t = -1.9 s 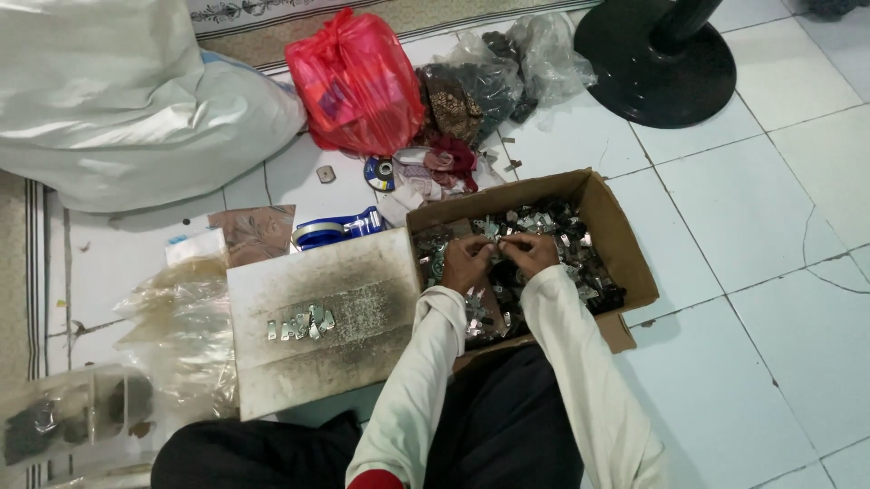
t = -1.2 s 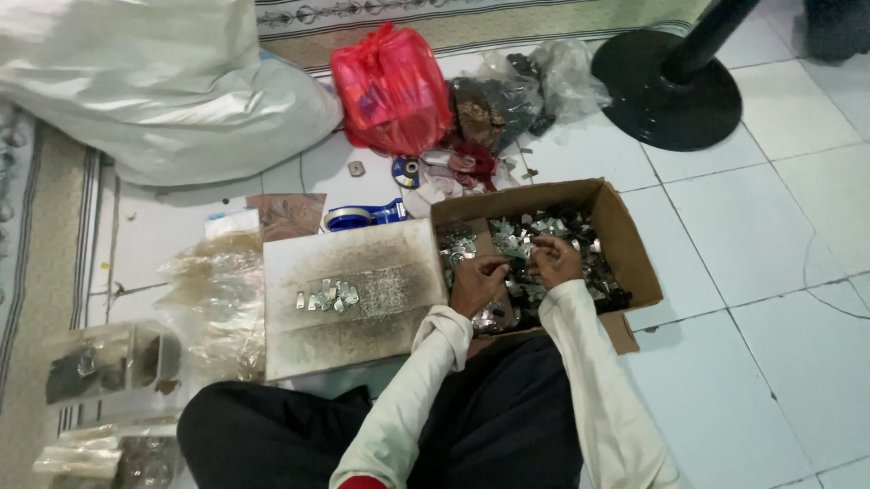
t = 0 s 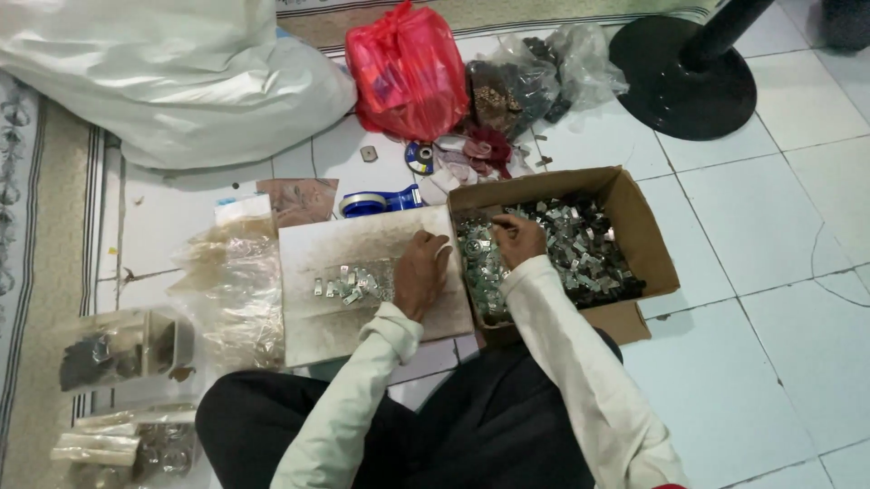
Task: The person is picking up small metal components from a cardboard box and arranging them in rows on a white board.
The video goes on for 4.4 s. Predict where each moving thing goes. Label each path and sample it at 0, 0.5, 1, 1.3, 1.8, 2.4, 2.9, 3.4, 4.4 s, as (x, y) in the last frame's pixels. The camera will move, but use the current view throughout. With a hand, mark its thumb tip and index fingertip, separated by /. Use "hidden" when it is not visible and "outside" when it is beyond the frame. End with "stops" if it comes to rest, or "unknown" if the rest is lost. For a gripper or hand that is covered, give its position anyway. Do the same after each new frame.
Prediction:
small silver metal clip: hidden hidden hidden (519, 228) (516, 234) (441, 244) (350, 273) hidden hidden
small silver metal clip: hidden hidden hidden (546, 232) (552, 236) (479, 236) (370, 274) hidden hidden
left hand: (449, 249)/(449, 242) (522, 228)/(518, 221) (515, 220)/(511, 219) (524, 220)/(524, 218) (519, 236)/(522, 230) (445, 243)/(443, 236) (346, 274)/(346, 263) (459, 234)/(460, 232) (496, 219)/(496, 213)
right hand: (495, 231)/(491, 221) (542, 231)/(532, 220) (540, 233)/(536, 225) (543, 235)/(545, 230) (550, 237)/(549, 231) (476, 238)/(481, 230) (374, 274)/(372, 267) (497, 222)/(499, 216) (530, 238)/(526, 232)

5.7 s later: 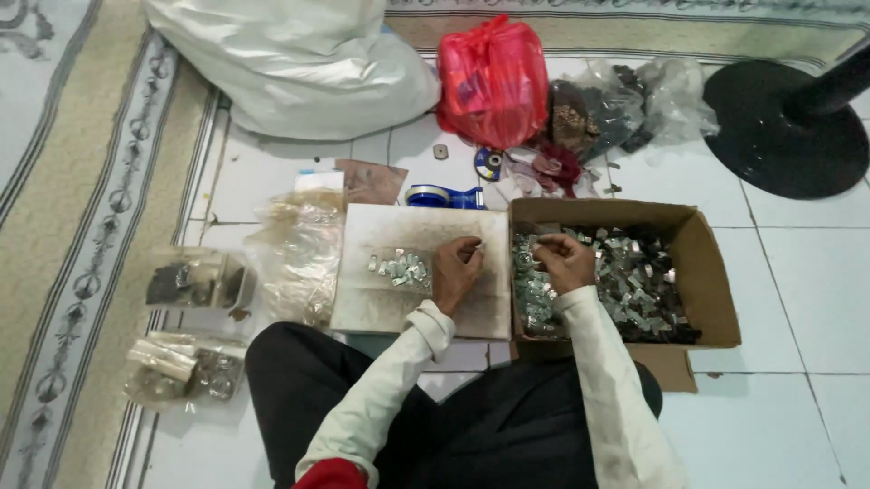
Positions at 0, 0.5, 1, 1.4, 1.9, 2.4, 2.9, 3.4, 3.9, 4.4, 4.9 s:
small silver metal clip: (480, 247) (406, 260) hidden hidden hidden hidden hidden hidden hidden hidden hidden
small silver metal clip: (536, 244) (434, 262) hidden hidden hidden hidden hidden hidden hidden hidden hidden
small silver metal clip: hidden hidden hidden hidden hidden (567, 253) (511, 240) (412, 261) hidden hidden hidden
small silver metal clip: hidden hidden hidden hidden hidden (601, 249) (554, 247) (435, 269) hidden hidden hidden
left hand: (480, 251)/(480, 240) (408, 261)/(403, 255) (530, 259)/(532, 253) (570, 267)/(566, 261) (561, 279)/(559, 280) (569, 250)/(570, 251) (512, 244)/(515, 229) (411, 258)/(411, 250) (523, 257)/(527, 252) (567, 266)/(565, 266) (564, 274)/(560, 277)
right hand: (534, 246)/(541, 239) (436, 265)/(432, 256) (590, 254)/(590, 245) (587, 265)/(588, 259) (590, 268)/(583, 261) (599, 248)/(604, 244) (552, 250)/(556, 243) (433, 276)/(435, 263) (594, 260)/(592, 251) (598, 275)/(594, 265) (581, 267)/(579, 259)

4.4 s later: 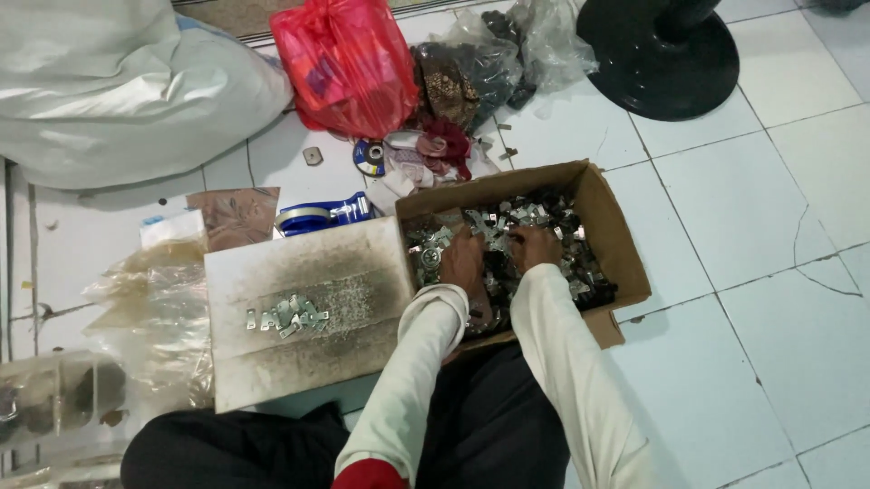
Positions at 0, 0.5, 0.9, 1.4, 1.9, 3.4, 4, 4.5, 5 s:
small silver metal clip: hidden hidden hidden (478, 252) (318, 300) hidden hidden hidden hidden
small silver metal clip: hidden hidden hidden (515, 237) (381, 284) hidden hidden hidden hidden
small silver metal clip: hidden hidden hidden hidden hidden hidden hidden (422, 253) (295, 316)
small silver metal clip: hidden hidden hidden hidden hidden hidden (511, 233) (503, 233) (334, 303)
left hand: (480, 248)/(479, 246) (483, 252)/(480, 255) (478, 237)/(482, 232) (475, 253)/(479, 247) (314, 301)/(316, 294) (493, 237)/(494, 229) (480, 231)/(481, 219) (420, 258)/(420, 247) (297, 320)/(292, 312)
right hand: (515, 245)/(510, 235) (498, 240)/(494, 232) (509, 247)/(506, 236) (518, 237)/(519, 231) (387, 289)/(387, 277) (509, 238)/(503, 225) (509, 232)/(513, 227) (501, 235)/(505, 225) (335, 305)/(337, 295)

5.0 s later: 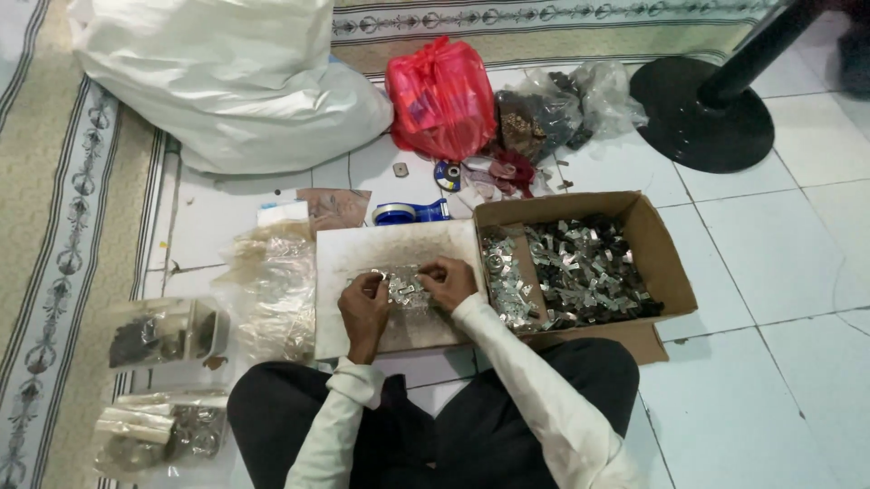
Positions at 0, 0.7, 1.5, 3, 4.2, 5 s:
left hand: (387, 284)/(383, 277) (505, 244)/(506, 239) (544, 243)/(538, 242) (394, 283)/(392, 273) (539, 254)/(535, 250) (578, 283)/(571, 285)
right hand: (418, 277)/(420, 269) (557, 241)/(558, 232) (560, 262)/(556, 249) (420, 285)/(417, 275) (602, 268)/(599, 260) (588, 264)/(583, 250)

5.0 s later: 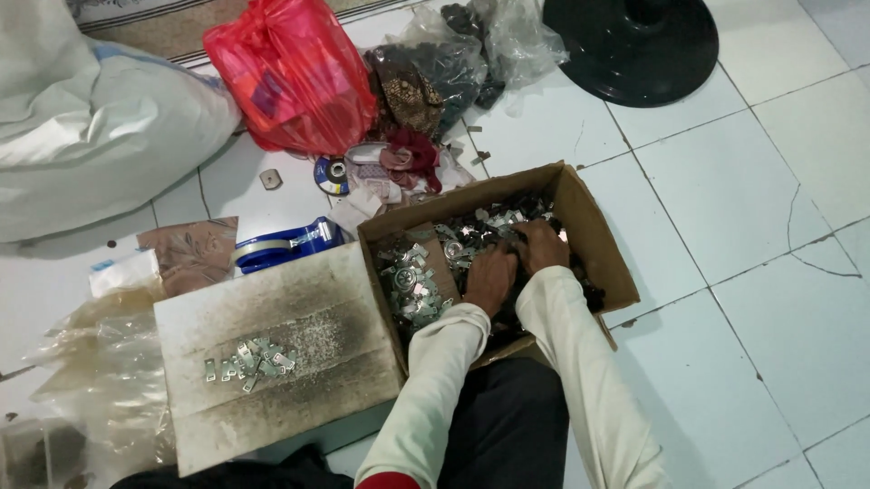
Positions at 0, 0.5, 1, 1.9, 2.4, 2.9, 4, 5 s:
small silver metal clip: hidden hidden hidden (420, 274) (263, 351) (298, 345) hidden hidden
small silver metal clip: hidden hidden hidden (495, 258) (303, 331) hidden hidden hidden
left hand: (513, 261)/(507, 264) (504, 262)/(503, 259) (492, 247)/(488, 232) (418, 279)/(419, 261) (263, 355)/(261, 342) (303, 340)/(298, 336) (476, 293)/(477, 276) (474, 288)/(476, 271)
right hand: (519, 242)/(512, 226) (525, 243)/(525, 236) (531, 241)/(524, 237) (494, 261)/(497, 244) (309, 340)/(300, 324) (372, 294)/(371, 284) (495, 280)/(490, 275) (489, 281)/(494, 268)

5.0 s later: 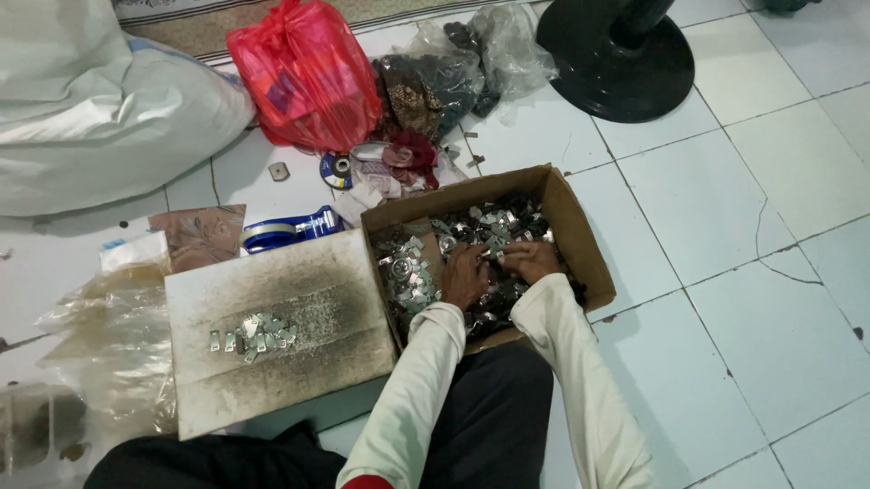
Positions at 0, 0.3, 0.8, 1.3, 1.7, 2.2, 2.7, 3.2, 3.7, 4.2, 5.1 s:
left hand: (485, 264)/(487, 250) (494, 257)/(494, 252) (491, 253)/(487, 251) (489, 254)/(489, 251) (491, 250)/(495, 252) (497, 252)/(500, 255) (476, 247)/(483, 247) (495, 265)/(489, 269) (484, 250)/(484, 247) (340, 305)/(337, 294) (454, 278)/(457, 271)
right hand: (498, 260)/(502, 250) (491, 260)/(497, 240) (492, 260)/(494, 248) (495, 255)/(495, 241) (495, 255)/(497, 239) (496, 253)/(494, 238) (517, 260)/(512, 252) (506, 249)/(515, 241) (522, 232)/(521, 225) (410, 279)/(412, 263) (535, 256)/(532, 248)

